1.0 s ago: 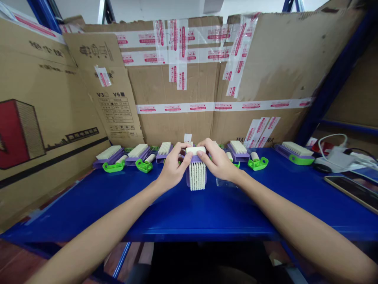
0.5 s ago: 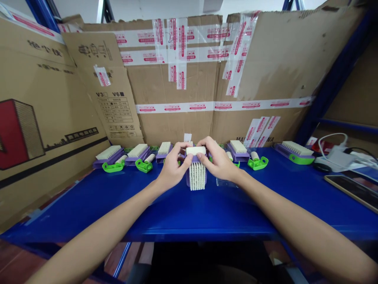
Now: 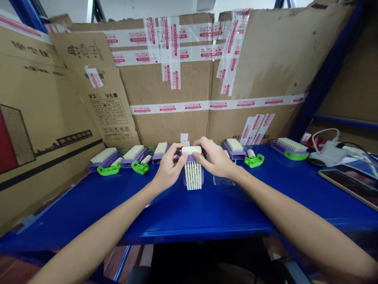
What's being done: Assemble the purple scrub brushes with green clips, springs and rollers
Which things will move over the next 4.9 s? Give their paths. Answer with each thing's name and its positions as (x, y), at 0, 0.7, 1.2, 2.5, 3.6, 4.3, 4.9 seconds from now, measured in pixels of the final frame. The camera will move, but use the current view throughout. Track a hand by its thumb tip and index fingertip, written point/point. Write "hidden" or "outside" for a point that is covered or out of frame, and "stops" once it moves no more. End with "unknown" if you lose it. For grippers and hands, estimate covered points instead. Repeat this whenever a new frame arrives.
left hand: (188, 153)/(189, 150) (188, 150)/(187, 154) (188, 150)/(188, 154) (188, 151)/(188, 154) (188, 151)/(188, 154) (179, 143)/(178, 150) (182, 146)/(184, 151)
right hand: (194, 154)/(195, 151) (194, 150)/(199, 155) (195, 148)/(203, 156) (195, 148)/(200, 152) stops

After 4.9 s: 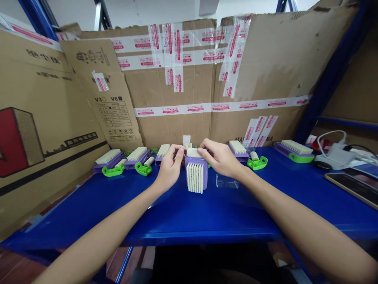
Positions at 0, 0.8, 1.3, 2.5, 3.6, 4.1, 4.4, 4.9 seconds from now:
left hand: (184, 148)/(186, 153) (206, 178)/(196, 152) (206, 177)/(197, 153) (206, 179)/(198, 158) (207, 180)/(195, 154) (207, 179)/(196, 157) (206, 179)/(195, 155) (207, 178)/(196, 159)
right hand: (198, 149)/(204, 155) (202, 145)/(199, 147) (204, 146)/(199, 149) (202, 147)/(201, 148) (203, 150)/(204, 150) stops

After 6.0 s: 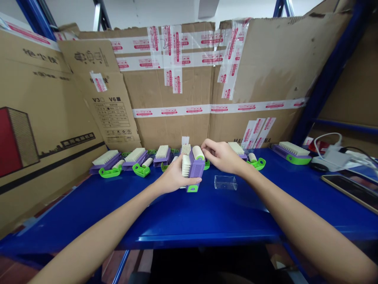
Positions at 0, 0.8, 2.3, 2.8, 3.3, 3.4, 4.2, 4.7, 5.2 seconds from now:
clear plastic cover: (226, 183) (226, 183) (221, 180) (210, 162) (205, 141) (204, 141) (200, 141) (194, 143) (191, 147)
left hand: (202, 180)/(191, 165) (200, 179)/(194, 159) (200, 173)/(193, 158) (200, 169)/(190, 161) (197, 164)/(189, 158) (196, 163)/(189, 157) (194, 162)/(188, 148) (194, 163)/(186, 146) (185, 153)/(181, 139)
right hand: (203, 151)/(205, 154) (209, 169)/(217, 168) (205, 185)/(207, 174) (203, 147)/(210, 157) (204, 141)/(212, 138) (205, 140)/(212, 137) (202, 145)/(200, 136) (196, 151)/(196, 138) (194, 154)/(192, 143)

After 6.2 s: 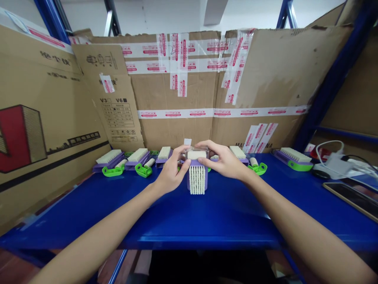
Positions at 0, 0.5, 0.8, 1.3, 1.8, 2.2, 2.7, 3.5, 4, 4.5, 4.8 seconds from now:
purple scrub brush: (197, 177) (197, 176) (197, 176) (197, 177) (198, 176) (199, 176) (198, 175) (197, 175) (198, 179) (200, 182) (202, 183)

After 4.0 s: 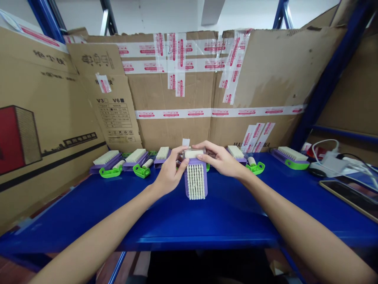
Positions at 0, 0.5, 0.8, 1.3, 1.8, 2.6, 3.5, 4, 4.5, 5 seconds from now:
purple scrub brush: (196, 179) (198, 182) (200, 183) (201, 184) (198, 183) (198, 184) (185, 171) (184, 166) (184, 163) (188, 157)
clear plastic cover: (194, 153) (194, 155) (195, 155) (194, 157) (194, 156) (194, 156) (176, 149) (171, 147) stops
white roller: (194, 154) (194, 155) (195, 156) (194, 158) (194, 156) (194, 157) (176, 150) (171, 147) stops
left hand: (188, 159)/(188, 148) (189, 160)/(189, 151) (190, 159)/(190, 150) (191, 160)/(191, 153) (191, 159)/(190, 153) (191, 158)/(190, 152) (175, 150)/(174, 145) (171, 148)/(166, 146) stops
right hand: (198, 156)/(193, 150) (198, 154)/(195, 153) (198, 153)/(195, 154) (198, 153)/(195, 155) (198, 155)/(195, 154) (198, 156)/(195, 152) (189, 168)/(187, 148) (184, 185)/(185, 145) (180, 183)/(187, 141) (185, 174)/(188, 140)

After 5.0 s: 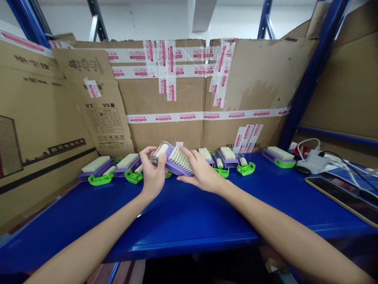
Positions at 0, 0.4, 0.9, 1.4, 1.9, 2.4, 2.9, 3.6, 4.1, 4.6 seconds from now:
purple scrub brush: (180, 161) (180, 160) (180, 159) (184, 157) (206, 140) (241, 130) (263, 150) (261, 157) (259, 156) (258, 156)
clear plastic cover: (161, 151) (162, 151) (162, 150) (166, 150) (194, 133) (230, 126) (252, 146) hidden hidden hidden
white roller: (161, 151) (163, 151) (162, 150) (166, 150) (195, 132) hidden hidden hidden hidden hidden
left hand: (165, 152)/(157, 151) (166, 151)/(158, 150) (168, 152)/(159, 150) (171, 153)/(164, 150) (172, 155)/(169, 151) (173, 157)/(170, 152) (175, 158)/(173, 153) (177, 160)/(175, 154) stops
right hand: (177, 179)/(179, 145) (180, 172)/(175, 149) (182, 170)/(175, 148) (188, 167)/(178, 147) (209, 147)/(207, 132) (239, 135)/(246, 125) (255, 149)/(265, 144) (262, 155)/(266, 150) (261, 154)/(265, 150) (259, 153)/(264, 149)

